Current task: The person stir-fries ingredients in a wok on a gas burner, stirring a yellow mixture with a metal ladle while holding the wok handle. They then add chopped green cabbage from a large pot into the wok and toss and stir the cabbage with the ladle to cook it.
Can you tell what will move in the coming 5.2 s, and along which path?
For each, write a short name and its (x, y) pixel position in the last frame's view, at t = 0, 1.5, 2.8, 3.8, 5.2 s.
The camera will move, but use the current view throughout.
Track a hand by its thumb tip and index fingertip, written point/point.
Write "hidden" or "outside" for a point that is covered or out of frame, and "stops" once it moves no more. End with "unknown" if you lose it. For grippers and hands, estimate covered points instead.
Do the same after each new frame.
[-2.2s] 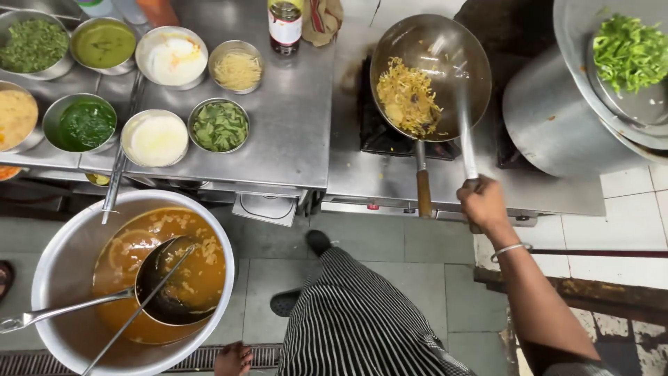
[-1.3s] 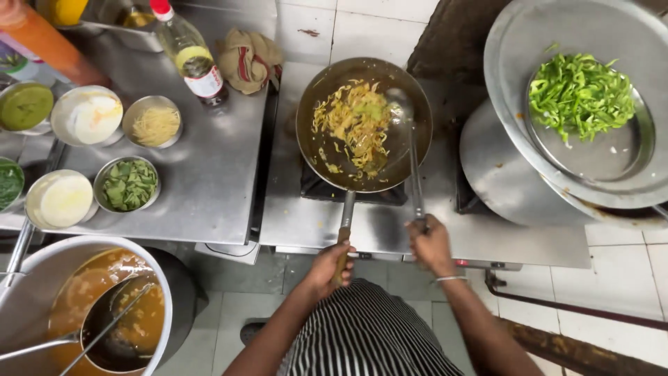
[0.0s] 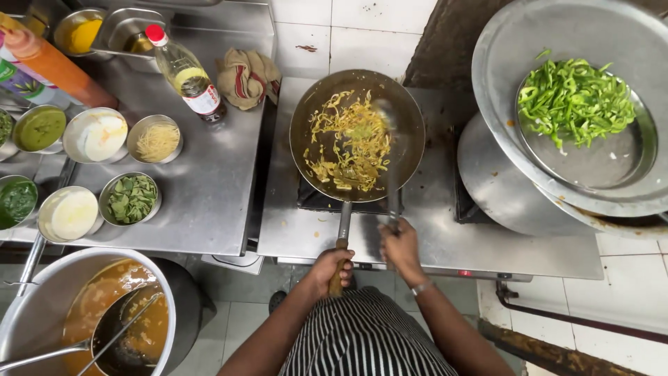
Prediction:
long-handled metal ladle: (392, 167) (417, 208) (414, 149) (444, 158) (378, 153)
left hand: (351, 254)/(349, 257) (304, 239)/(296, 244) (345, 238)/(343, 238) (339, 242)/(344, 239) (344, 242)/(343, 258)
right hand: (383, 227)/(388, 229) (478, 254)/(474, 235) (452, 224)/(459, 209) (462, 242)/(464, 236) (374, 215)/(377, 208)

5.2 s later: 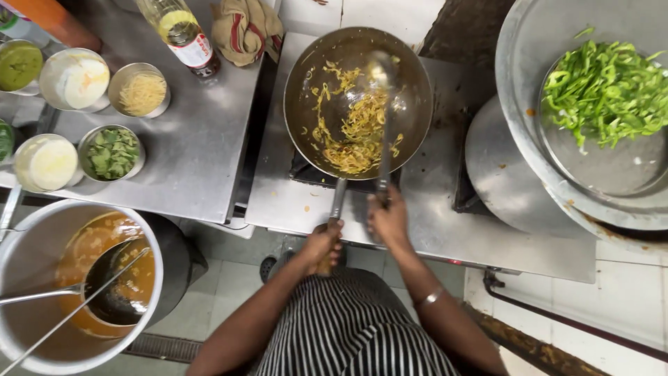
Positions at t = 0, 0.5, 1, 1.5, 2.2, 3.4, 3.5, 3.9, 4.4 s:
long-handled metal ladle: (387, 131) (413, 154) (382, 142) (396, 131) (433, 188) (379, 153) (392, 155) (365, 172) (373, 184)
left hand: (341, 222)/(338, 238) (333, 221)/(327, 236) (336, 222)/(330, 237) (335, 220)/(331, 236) (329, 224)/(323, 239) (336, 224)/(332, 240) (335, 224)/(332, 239) (335, 224)/(332, 240) (322, 219)/(318, 233)
right hand: (375, 199)/(379, 190) (448, 211)/(448, 195) (415, 205)/(418, 186) (445, 195)/(444, 180) (488, 235)/(481, 207) (408, 221)/(409, 205) (404, 224)/(407, 210) (390, 226)/(382, 223) (411, 245)/(412, 229)

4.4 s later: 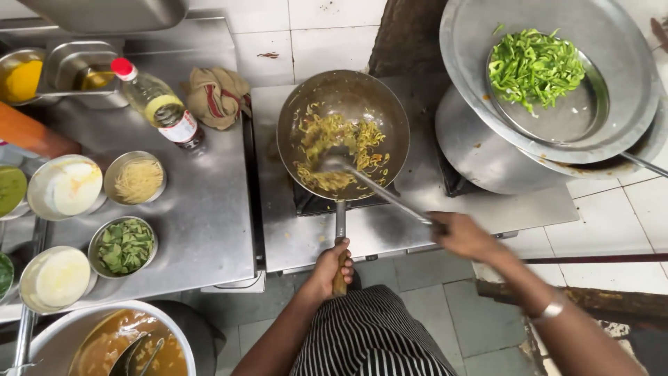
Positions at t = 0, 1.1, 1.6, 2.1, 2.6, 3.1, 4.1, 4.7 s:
long-handled metal ladle: (383, 194) (393, 192) (382, 198) (379, 193) (420, 199) (387, 173) (369, 178) (385, 200)
left hand: (347, 240)/(347, 255) (307, 229)/(299, 242) (347, 239)/(345, 253) (354, 238)/(352, 247) (358, 240)/(357, 250) (359, 239)/(356, 250) (361, 240)/(356, 250) (363, 238)/(359, 245)
right hand: (434, 236)/(429, 222) (458, 240)/(447, 210) (408, 250)/(412, 227) (415, 249)/(412, 230) (475, 235)/(467, 219) (423, 224)/(421, 206) (425, 219)/(414, 198) (428, 236)/(421, 221)

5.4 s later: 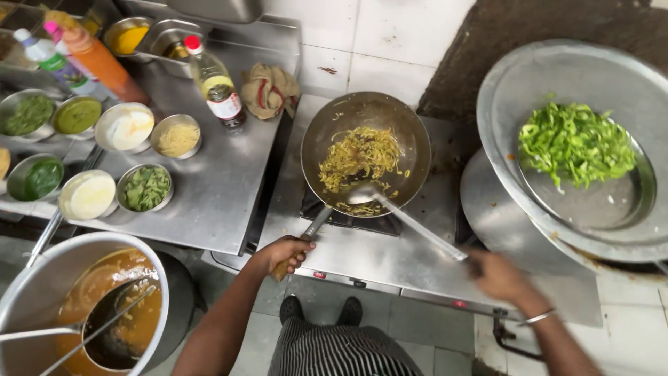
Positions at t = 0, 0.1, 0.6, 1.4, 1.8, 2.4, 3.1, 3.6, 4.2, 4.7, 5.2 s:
metal wok with wooden handle: (365, 155) (362, 151) (359, 148) (364, 120) (355, 145) (354, 129) (353, 157) (351, 146) stops
long-handled metal ladle: (411, 222) (428, 198) (417, 230) (420, 159) (435, 150) (438, 145) (394, 190) (375, 190) (373, 179) (361, 216) (388, 175)
left hand: (314, 247)/(304, 252) (313, 246)/(302, 250) (333, 255)/(327, 259) (357, 210)/(347, 214) (344, 237)/(340, 237) (349, 201)/(344, 206) (339, 267)/(337, 268) (342, 257)/(340, 262) (344, 252)/(343, 263) (342, 254)/(341, 265) (335, 254)/(337, 262)
right hand: (465, 270)/(455, 249) (478, 248)/(471, 226) (458, 291)/(458, 274) (438, 232)/(447, 211) (444, 240)/(455, 214) (446, 227)/(457, 205) (409, 247)/(411, 232) (396, 254)/(402, 233) (384, 241)/(391, 222) (378, 274)/(387, 251) (406, 238)/(412, 218)

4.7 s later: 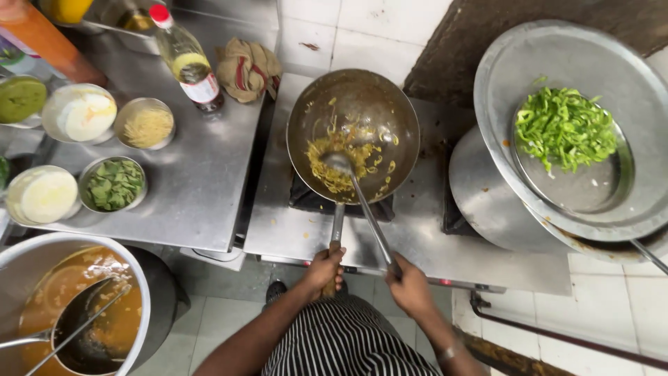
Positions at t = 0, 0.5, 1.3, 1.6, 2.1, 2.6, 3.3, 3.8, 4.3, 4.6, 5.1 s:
metal wok with wooden handle: (353, 137) (344, 137) (327, 135) (324, 137) (328, 139) (336, 136) (340, 134) (334, 137) (345, 194) stops
long-handled metal ladle: (366, 211) (395, 168) (344, 230) (365, 190) (384, 185) (373, 216) (377, 177) (365, 198) (430, 209) (473, 223) (416, 199)
left hand: (345, 248)/(342, 259) (338, 249)/(338, 256) (340, 251)/(339, 260) (333, 247)/(333, 256) (334, 248)/(336, 255) (335, 248)/(333, 257) (333, 246)/(332, 256) (314, 244)/(326, 263) (306, 305)/(314, 315) (297, 289)/(303, 286) (296, 289)/(301, 284)
right hand: (387, 270)/(393, 246) (413, 233)/(418, 212) (361, 309)/(370, 292) (361, 255)/(374, 239) (367, 238)/(376, 231) (399, 278)/(408, 255) (369, 230)/(375, 215) (385, 262)/(395, 241) (468, 283)/(471, 265) (532, 320)/(525, 294) (460, 267)/(458, 263)

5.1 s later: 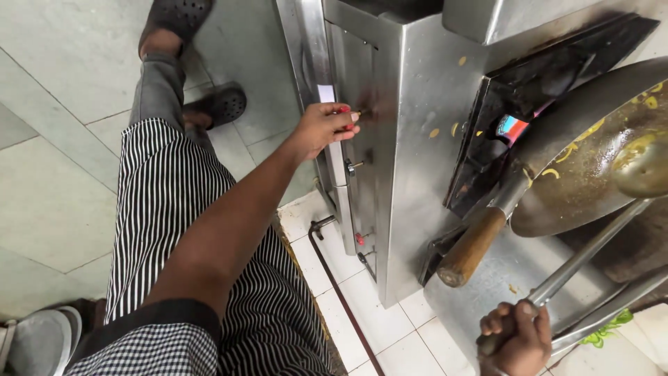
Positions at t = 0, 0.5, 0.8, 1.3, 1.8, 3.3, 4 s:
metal wok with wooden handle: (595, 151) (595, 151) (595, 151) (648, 146) (625, 140) (605, 157) (605, 157)
long-handled metal ladle: (590, 245) (555, 260) (548, 244) (517, 197) (496, 213) (514, 196) (499, 222)
left hand: (354, 114)/(353, 113) (363, 118)/(362, 114) (348, 111)/(347, 115) (463, 167)/(454, 185) (448, 167)/(433, 180) (456, 166)/(433, 175) (467, 133)/(441, 138)
right hand: (521, 307)/(522, 303) (488, 340)/(494, 332) (489, 323)/(491, 314) (470, 251)/(472, 243) (451, 285)/(463, 274) (457, 238)/(466, 228) (467, 290)/(482, 269)

